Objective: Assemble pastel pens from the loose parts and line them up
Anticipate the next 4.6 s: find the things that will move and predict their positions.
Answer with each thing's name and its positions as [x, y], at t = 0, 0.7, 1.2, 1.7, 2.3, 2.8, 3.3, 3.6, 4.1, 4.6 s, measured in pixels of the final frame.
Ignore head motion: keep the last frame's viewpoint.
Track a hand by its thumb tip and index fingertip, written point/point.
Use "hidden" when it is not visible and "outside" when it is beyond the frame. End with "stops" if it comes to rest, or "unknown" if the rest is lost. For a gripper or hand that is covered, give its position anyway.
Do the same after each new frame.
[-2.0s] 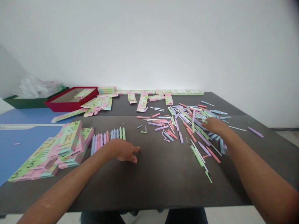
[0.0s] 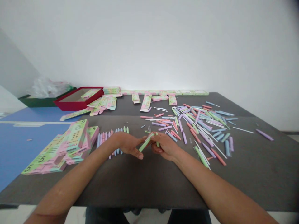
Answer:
green pen barrel: [146, 143] [138, 146] [142, 144] [137, 144] [137, 146] [137, 146] [136, 145] [136, 146] [138, 149] [139, 152]
green tapered pen tip section: [158, 144] [148, 151] [148, 151] [145, 143] [143, 152] [157, 136] hidden hidden hidden [154, 140]
left hand: [143, 160]/[149, 139] [144, 160]/[148, 132] [144, 154]/[149, 132] [141, 155]/[148, 134] [140, 157]/[146, 136] [139, 158]/[145, 136] [138, 156]/[144, 133] [138, 158]/[144, 135] [138, 162]/[146, 141] [139, 165]/[146, 146]
right hand: [151, 137]/[149, 140] [142, 143]/[142, 147] [141, 143]/[142, 149] [141, 145]/[141, 150] [140, 154]/[138, 155] [157, 137]/[155, 137] [146, 132]/[145, 129] [145, 133]/[145, 130] [153, 137]/[151, 137] [152, 142]/[151, 139]

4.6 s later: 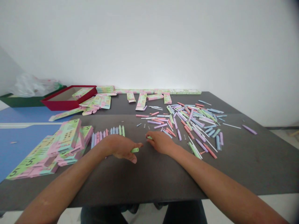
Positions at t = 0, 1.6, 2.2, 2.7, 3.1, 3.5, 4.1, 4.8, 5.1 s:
green pen barrel: [135, 150] [136, 154] [137, 155] [137, 157] [138, 159] [138, 160] [138, 160] [136, 154] [135, 152]
green tapered pen tip section: [149, 138] [152, 136] [152, 134] [156, 135] [151, 134] [149, 135] [149, 135] [150, 135] [148, 146]
small green pen clicker: [144, 132] [144, 132] [144, 132] [144, 132] [144, 132] [141, 136] [141, 136] [130, 139] hidden
left hand: [135, 162]/[142, 144] [135, 167]/[141, 149] [135, 168]/[140, 150] [135, 169]/[140, 152] [136, 171]/[140, 153] stops
right hand: [148, 139]/[147, 137] [153, 137]/[154, 137] [153, 136]/[153, 136] [154, 139]/[155, 135] [153, 138]/[149, 135] [151, 137]/[145, 133] [148, 139]/[144, 135] [146, 141]/[144, 138] [144, 156]/[139, 151]

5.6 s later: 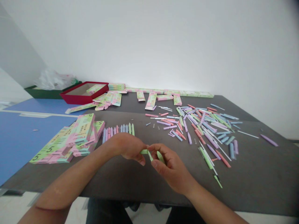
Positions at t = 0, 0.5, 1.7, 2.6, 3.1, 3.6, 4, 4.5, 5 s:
green pen barrel: [144, 152] [145, 154] hidden [144, 148] [141, 141] [140, 140] [137, 138] [138, 138] [140, 141]
green tapered pen tip section: [160, 156] [162, 155] [159, 160] [154, 149] [160, 147] [187, 133] [202, 125] [196, 124] [189, 123]
right hand: [152, 163]/[148, 152] [155, 158]/[149, 153] [151, 162]/[149, 150] [148, 150]/[145, 148] [153, 148]/[152, 140] [211, 128]/[204, 132] [197, 126]/[196, 126] [181, 128]/[181, 126] [184, 126]/[185, 126]

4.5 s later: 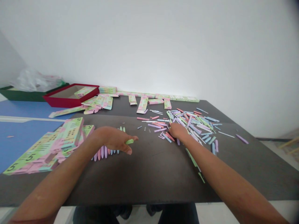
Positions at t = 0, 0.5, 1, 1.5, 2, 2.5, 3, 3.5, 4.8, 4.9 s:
green tapered pen tip section: [183, 127] [176, 126] [169, 125] [151, 138] [143, 146] [151, 149] [152, 149] [148, 150] [146, 150] [144, 155]
white ink refill: [173, 125] [172, 123] [162, 125] [141, 137] [140, 143] [139, 146] [139, 145] [137, 148] [141, 142] [140, 140]
left hand: [131, 152]/[138, 138] [130, 156]/[137, 141] [130, 156]/[137, 143] [130, 157]/[130, 152] [130, 159]/[128, 156] [130, 160]/[133, 153] [130, 161]/[134, 153] [130, 160]/[134, 153] [130, 156]/[129, 155] [130, 154]/[129, 153]
right hand: [171, 130]/[171, 129] [173, 129]/[175, 128] [162, 126]/[162, 127] [141, 139]/[144, 137] [134, 147]/[136, 145] [143, 147]/[143, 144] [143, 146]/[143, 145] [142, 147]/[141, 148] [139, 150]/[140, 147] [137, 154]/[138, 152]

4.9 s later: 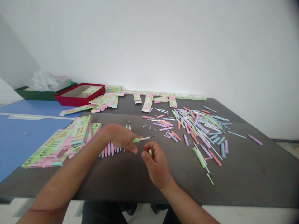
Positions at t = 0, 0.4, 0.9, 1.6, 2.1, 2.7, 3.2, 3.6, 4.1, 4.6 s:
green tapered pen tip section: [150, 153] [166, 135] [170, 130] [175, 124] hidden hidden hidden hidden [165, 143] [165, 144]
left hand: [136, 152]/[135, 151] [136, 149]/[138, 143] [135, 150]/[139, 144] [134, 151]/[139, 143] [133, 150]/[137, 144] [132, 149]/[138, 138] [132, 150]/[138, 141] [133, 149]/[135, 145] [133, 152]/[136, 151] [134, 152]/[137, 150]
right hand: [144, 153]/[144, 150] [164, 137]/[164, 138] [183, 125]/[184, 126] [175, 125]/[174, 125] [183, 114]/[183, 116] [170, 117]/[172, 116] [170, 117]/[174, 118] [170, 109]/[169, 111] [163, 133]/[162, 135] [163, 135]/[162, 137]

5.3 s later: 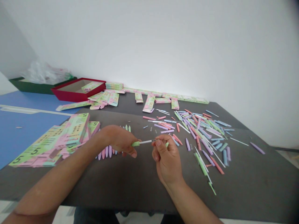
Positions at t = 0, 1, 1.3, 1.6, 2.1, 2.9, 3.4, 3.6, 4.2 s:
green tapered pen tip section: [167, 145] [165, 151] [177, 144] [174, 143] [171, 144] [152, 145] stops
left hand: [134, 156]/[133, 154] [133, 158]/[135, 155] [133, 158]/[134, 156] [133, 159]/[136, 155] stops
right hand: [159, 141]/[157, 140] [166, 145]/[161, 147] [184, 139]/[178, 138] [182, 141]/[177, 140] [179, 141]/[174, 140] [154, 147]/[155, 144] [153, 150]/[155, 147] [153, 149]/[153, 147] [150, 155]/[151, 138]

